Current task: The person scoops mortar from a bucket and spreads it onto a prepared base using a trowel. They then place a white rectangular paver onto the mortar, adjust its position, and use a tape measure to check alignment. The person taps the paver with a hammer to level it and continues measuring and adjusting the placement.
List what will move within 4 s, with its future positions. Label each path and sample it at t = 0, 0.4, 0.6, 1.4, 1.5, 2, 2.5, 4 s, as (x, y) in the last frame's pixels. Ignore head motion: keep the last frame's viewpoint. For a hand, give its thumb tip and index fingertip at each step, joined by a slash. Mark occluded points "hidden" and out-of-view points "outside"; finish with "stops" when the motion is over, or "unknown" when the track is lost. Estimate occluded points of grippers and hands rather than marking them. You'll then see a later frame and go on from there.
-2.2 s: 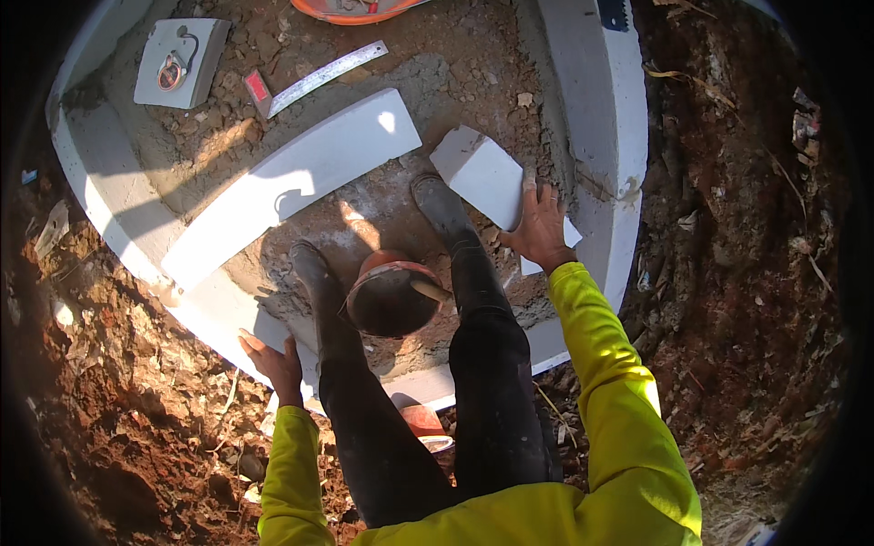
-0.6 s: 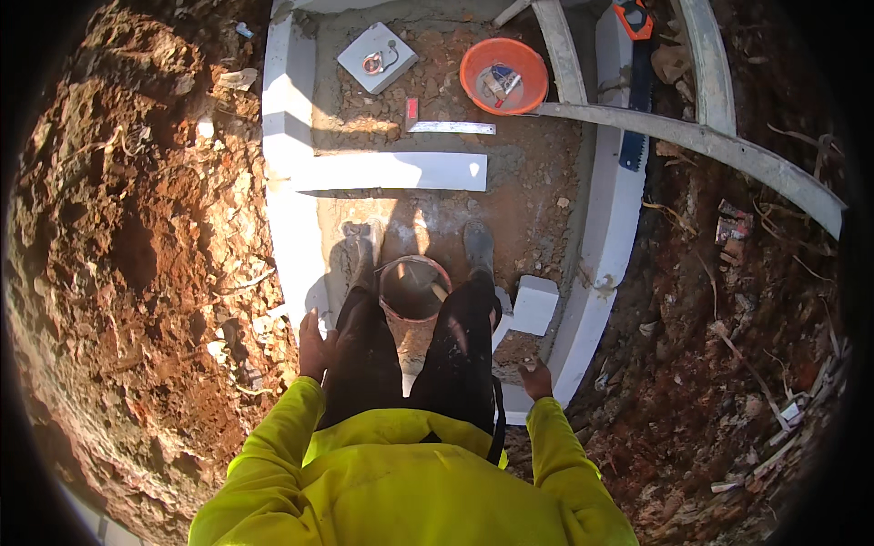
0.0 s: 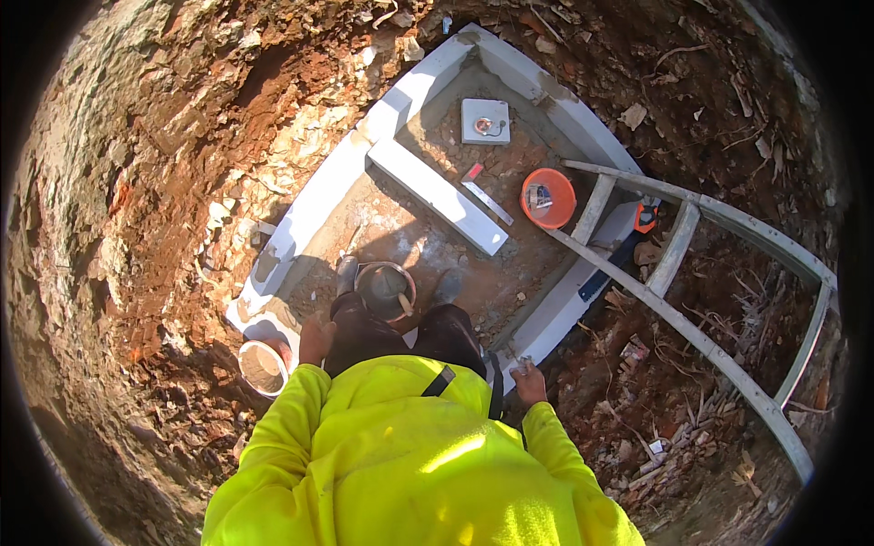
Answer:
left hand: (332, 325)/(317, 312) (294, 320)/(286, 311) (303, 347)/(292, 337) (327, 348)/(319, 338) (336, 339)/(328, 330) (345, 285)/(333, 277) (410, 177)/(385, 181) (393, 167)/(374, 177)
right hand: (511, 371)/(521, 360) (495, 374)/(500, 361) (521, 372)/(525, 358) (525, 376)/(532, 359) (529, 383)/(536, 368) (536, 346)/(552, 328) (490, 257)/(506, 221) (480, 256)/(490, 224)

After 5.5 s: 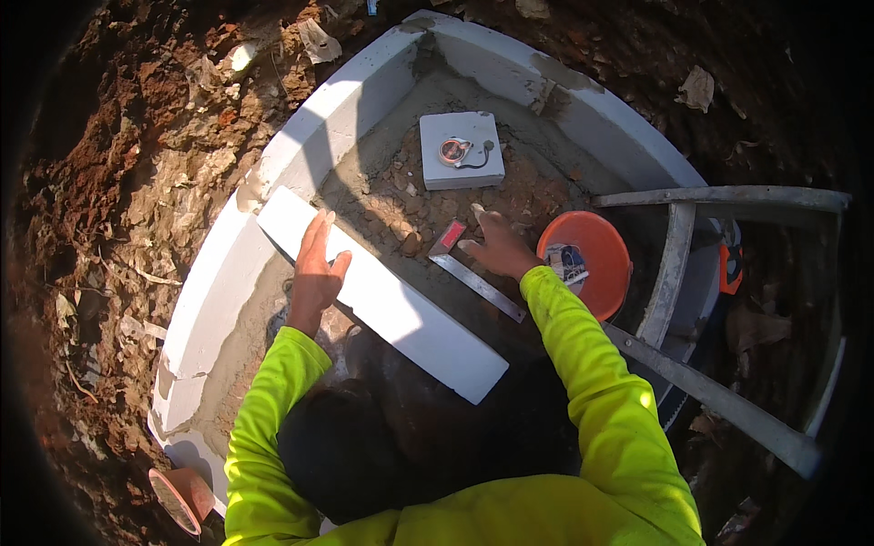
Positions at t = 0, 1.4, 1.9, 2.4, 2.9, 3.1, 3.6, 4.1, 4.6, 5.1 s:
long white rectangular paver block: (378, 293) (351, 280) stops
tape measure: (453, 152) (357, 283) (275, 306) (275, 313) (257, 323) (244, 336) (278, 344) (302, 332) (278, 341) (192, 290)
left hand: (340, 256)/(325, 217) (354, 288)/(324, 240) (282, 309)/(274, 285) (276, 318)/(271, 297) (262, 330)/(256, 301) (254, 343)/(247, 314) (278, 343)/(264, 323) (302, 335)/(286, 323) (283, 337)/(250, 324) (200, 289)/(178, 286)
right hand: (463, 244)/(476, 209) (350, 271)/(349, 256) (416, 141)/(407, 145) (333, 207)/(332, 219) (354, 180)/(349, 187) (368, 152)/(364, 158) (331, 278)/(339, 226) (348, 297)/(340, 236) stops

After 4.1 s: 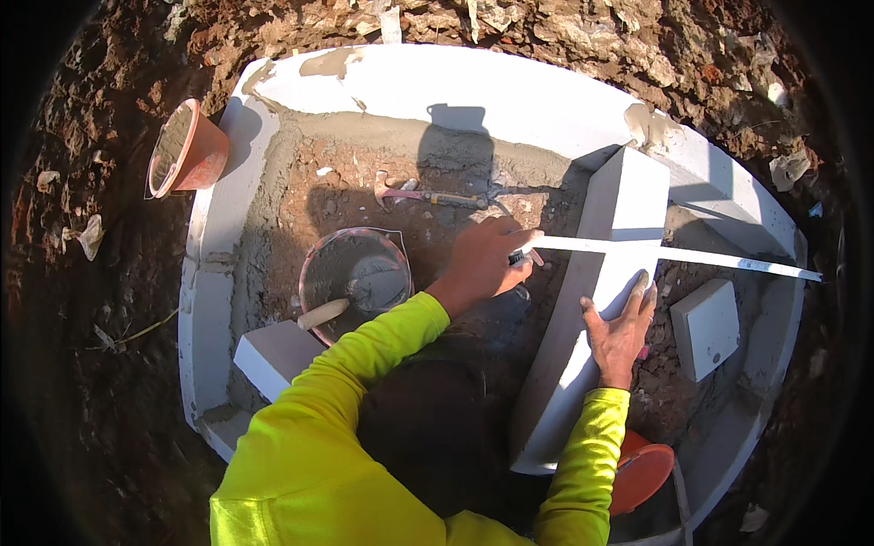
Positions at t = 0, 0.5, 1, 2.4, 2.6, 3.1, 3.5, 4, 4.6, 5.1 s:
long white rectangular paver block: (604, 298) (604, 298) (604, 298) (610, 295) (609, 294) (612, 287) (609, 276) (597, 308) stops
tape measure: (519, 251) (499, 225) (497, 68) (493, 59) stops
left hand: (525, 262)/(532, 236) (511, 236)/(509, 184) (508, 82)/(495, 47) (663, 257)/(641, 245) (662, 255)/(640, 244) (641, 214)/(640, 160) (615, 203)/(603, 173) (608, 188)/(599, 171) (613, 199)/(589, 166) (608, 199)/(591, 163)
right hand: (585, 302)/(648, 274) (586, 305)/(648, 277) (583, 305)/(645, 277) (553, 384)/(616, 352) (550, 384)/(613, 352) (553, 384)/(614, 351) (544, 379)/(605, 342) (505, 457)/(576, 430) stops

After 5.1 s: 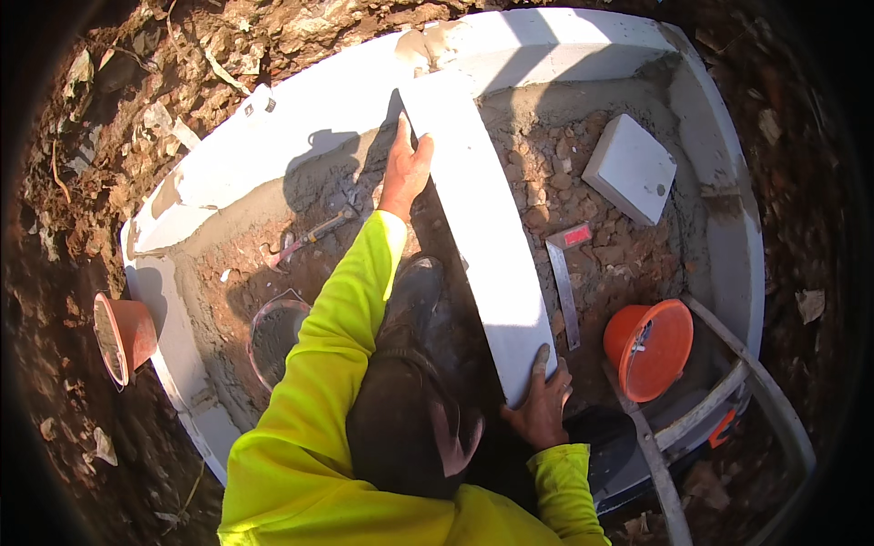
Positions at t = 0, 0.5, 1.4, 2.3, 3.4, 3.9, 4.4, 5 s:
long white rectangular paver block: (485, 232) (497, 222) (490, 223) (469, 225) (463, 232) (474, 227) stops
tape measure: (257, 104) (257, 104) (256, 102) (459, 255) (446, 220) (482, 276) (419, 233) (390, 240)
left hand: (430, 136)/(402, 115) (447, 134)/(413, 120) (281, 99)/(252, 85) (467, 275)/(477, 227) (458, 232)/(458, 194) (499, 309)/(506, 235) (415, 246)/(426, 218) (395, 261)/(393, 227)
right hand: (505, 410)/(551, 347) (505, 405)/(559, 340) (501, 398)/(552, 331) (495, 356)/(544, 308) (495, 393)/(533, 329) (513, 312)/(514, 286) (658, 241)/(650, 234) (593, 161)/(579, 164)

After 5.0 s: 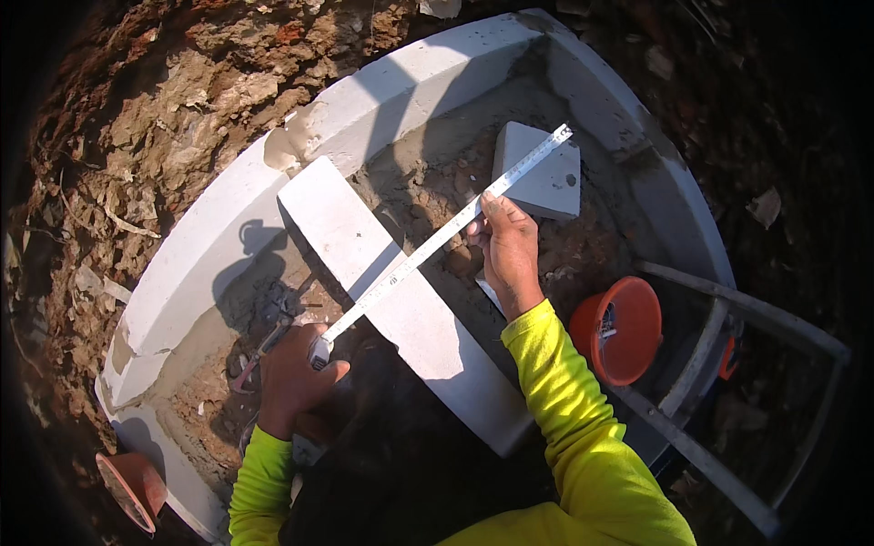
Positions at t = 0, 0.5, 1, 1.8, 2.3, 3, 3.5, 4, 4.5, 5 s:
tape measure: (320, 351) (286, 308) (288, 264) (296, 230) (299, 220) (305, 217) (293, 219) stops
left hand: (335, 362)/(322, 332) (303, 319)/(295, 271) (296, 271)/(295, 229) (309, 239)/(306, 201) (310, 229)/(307, 196) (315, 226)/(311, 194) (303, 227)/(304, 191) stops
right hand: (487, 195)/(474, 204) (448, 146)/(440, 155) (447, 122)/(438, 129) (450, 110)/(443, 117) (419, 168)/(415, 175) (369, 305)/(403, 224) (368, 302)/(401, 231) stops

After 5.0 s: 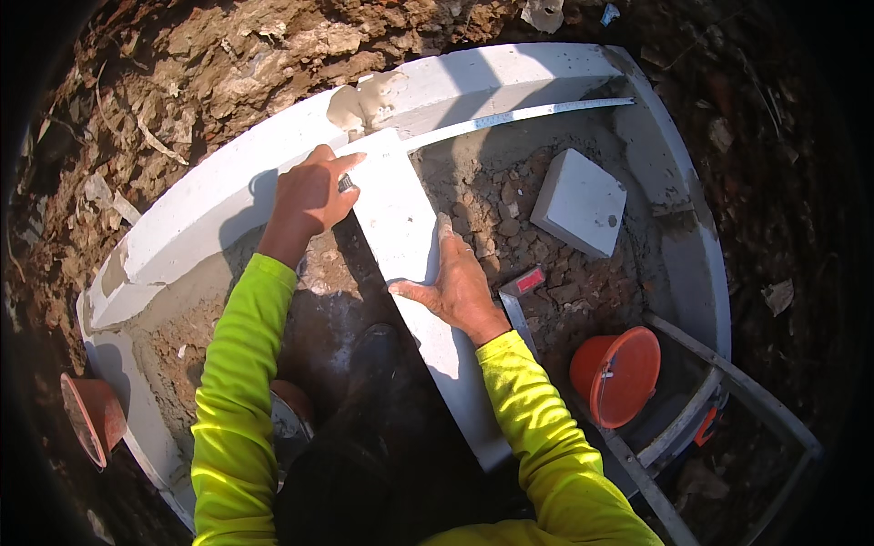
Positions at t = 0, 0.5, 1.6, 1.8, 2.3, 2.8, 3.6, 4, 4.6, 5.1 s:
long white rectangular paver block: (426, 289) (426, 288) (422, 291) (423, 290) (418, 290) (417, 289) (418, 289) (413, 289) (417, 310) (417, 310)
tape measure: (343, 180) (344, 180) (339, 185) (343, 182) (342, 183) (347, 184) (347, 185) (343, 185) (375, 367) (449, 442)
left hand: (351, 191)/(359, 156) (351, 192)/(360, 155) (350, 195)/(359, 160) (353, 192)/(364, 158) (352, 192)/(359, 159) (358, 196)/(360, 165) (358, 194)/(362, 164) (353, 196)/(359, 165) (386, 383)/(398, 340) (449, 467)/(471, 413)
right hand: (396, 290)/(447, 227) (396, 288)/(444, 230) (396, 290)/(443, 228) (399, 289)/(448, 227) (396, 289)/(442, 232) (397, 291)/(446, 228) (398, 291)/(446, 227) (394, 288)/(441, 227) (586, 325)/(578, 296) (597, 342)/(590, 342)

